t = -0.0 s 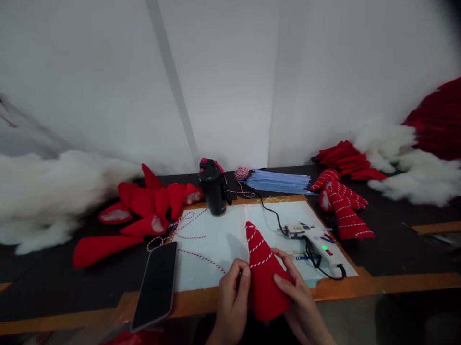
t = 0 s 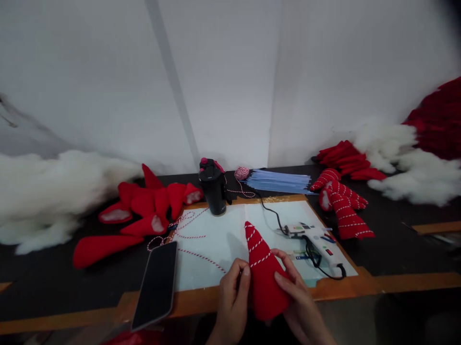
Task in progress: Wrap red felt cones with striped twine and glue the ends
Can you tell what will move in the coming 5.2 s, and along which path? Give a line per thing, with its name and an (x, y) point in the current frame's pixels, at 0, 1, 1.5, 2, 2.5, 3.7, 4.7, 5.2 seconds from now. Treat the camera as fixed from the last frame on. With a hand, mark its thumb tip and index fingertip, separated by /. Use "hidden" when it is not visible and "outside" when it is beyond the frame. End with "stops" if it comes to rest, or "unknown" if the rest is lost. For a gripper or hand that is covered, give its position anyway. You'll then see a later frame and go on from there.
red felt cone: (265, 275) (269, 279) (267, 270) (248, 251) (263, 238) (266, 234) (268, 251) (269, 243)
red and white striped twine: (208, 261) (209, 260) (207, 259) (205, 270) (197, 266) (205, 279) (192, 266) (207, 266)
left hand: (248, 268)/(252, 282) (250, 274)/(253, 286) (243, 266)/(244, 281) (257, 274)/(263, 274) (256, 281)/(260, 294) (291, 331)/(284, 330) (238, 249)/(237, 261) (264, 282)/(272, 280)
right hand: (275, 272)/(270, 251) (273, 260)/(266, 237) (277, 256)/(270, 238) (266, 245)/(264, 231) (274, 237)/(279, 221) (278, 222)/(279, 219) (278, 230)/(270, 226) unknown

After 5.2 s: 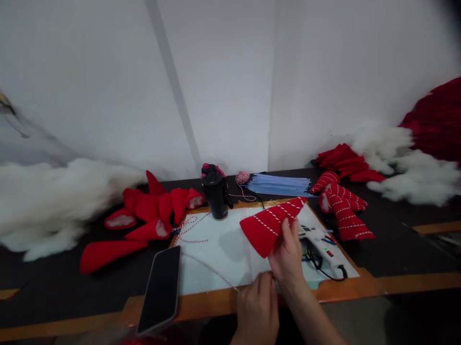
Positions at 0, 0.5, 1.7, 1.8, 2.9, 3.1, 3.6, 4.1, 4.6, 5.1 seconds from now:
red felt cone: (270, 245) (271, 238) (270, 231) (271, 234) (278, 256) (282, 256) (250, 272) (244, 271) (252, 282) (256, 258)
red and white striped twine: (211, 269) (204, 260) (219, 267) (217, 263) (207, 251) (214, 252) (214, 256) (216, 261) (216, 265) (227, 270)
left hand: (267, 284)/(274, 282) (262, 260)/(267, 267) (300, 328)/(298, 328) (285, 310)/(288, 311) (255, 267)/(257, 267) (262, 281)/(268, 277) (244, 292)/(253, 285) (249, 315)/(254, 307) (250, 315)/(257, 313) outside/(299, 341)

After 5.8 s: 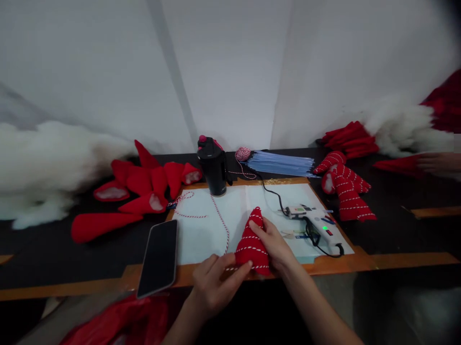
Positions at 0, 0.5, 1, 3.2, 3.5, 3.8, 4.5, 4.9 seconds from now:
red and white striped twine: (227, 231) (227, 229) (226, 229) (223, 217) stops
white hot glue gun: (320, 221) (320, 221) (320, 221) (310, 285) (315, 274) (305, 267) (304, 255) (296, 249)
left hand: (238, 269)/(250, 265) (243, 277)/(249, 267) (237, 265)/(250, 259) (244, 258)/(253, 256) (244, 258)/(252, 258) stops
right hand: (250, 221)/(251, 222) (246, 225)/(246, 222) (297, 223)/(295, 214) (311, 304)/(304, 275) (310, 294)/(305, 272) (303, 288)/(294, 268) (301, 275)/(296, 263) (295, 269)/(295, 267)

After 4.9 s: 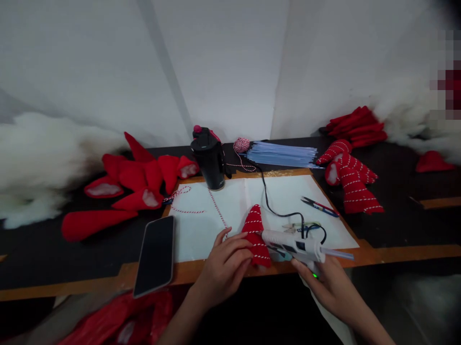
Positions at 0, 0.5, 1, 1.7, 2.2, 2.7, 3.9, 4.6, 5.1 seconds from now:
white hot glue gun: (298, 246) (301, 240) (293, 233) (289, 225) (291, 221) hidden (317, 197) stops
yellow and blue thread snips: (300, 228) (300, 228) (300, 228) (300, 228) (300, 228) (300, 228) (298, 231) (301, 238) (275, 267)
right hand: (298, 266)/(297, 264) (296, 258)/(298, 258) (291, 250)/(300, 258) (286, 238)/(294, 244) (285, 235)/(294, 245) unknown

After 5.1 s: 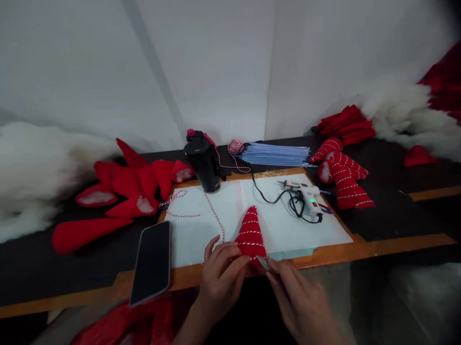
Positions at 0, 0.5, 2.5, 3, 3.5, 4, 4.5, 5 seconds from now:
red and white striped twine: (218, 221) (219, 223) hidden (225, 226) (224, 231) (222, 233) (222, 232) (221, 215)
yellow and blue thread snips: (265, 265) (262, 267) hidden (287, 277) (269, 284) (259, 282) (255, 279) (293, 254)

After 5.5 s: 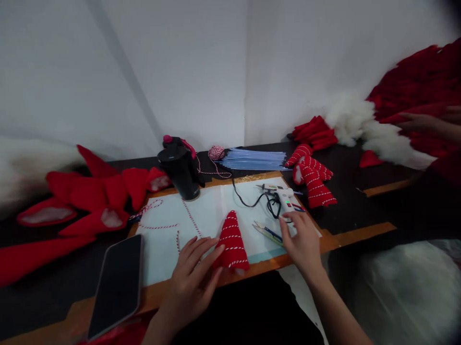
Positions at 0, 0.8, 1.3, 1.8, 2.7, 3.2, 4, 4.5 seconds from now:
red felt cone: (231, 244) (232, 242) (231, 239) (231, 241) (228, 241) (229, 240) (225, 235) (227, 247)
white hot glue gun: (285, 198) (314, 187) (318, 259) (310, 272) (310, 245) (293, 210) (298, 215) (298, 215)
left hand: (213, 263)/(224, 248) (227, 254)/(238, 249) (235, 255)/(240, 256) (239, 256)/(243, 258) (236, 256)/(241, 256) (236, 257)/(241, 256) (245, 256)/(251, 257) (230, 274)/(236, 273)
right hand: (281, 220)/(282, 216) (299, 215)/(301, 205) (312, 277)/(308, 267) (308, 291)/(303, 267) (306, 257)/(305, 258) (281, 237)/(282, 225) (251, 266)/(243, 265) (248, 266)/(242, 263)

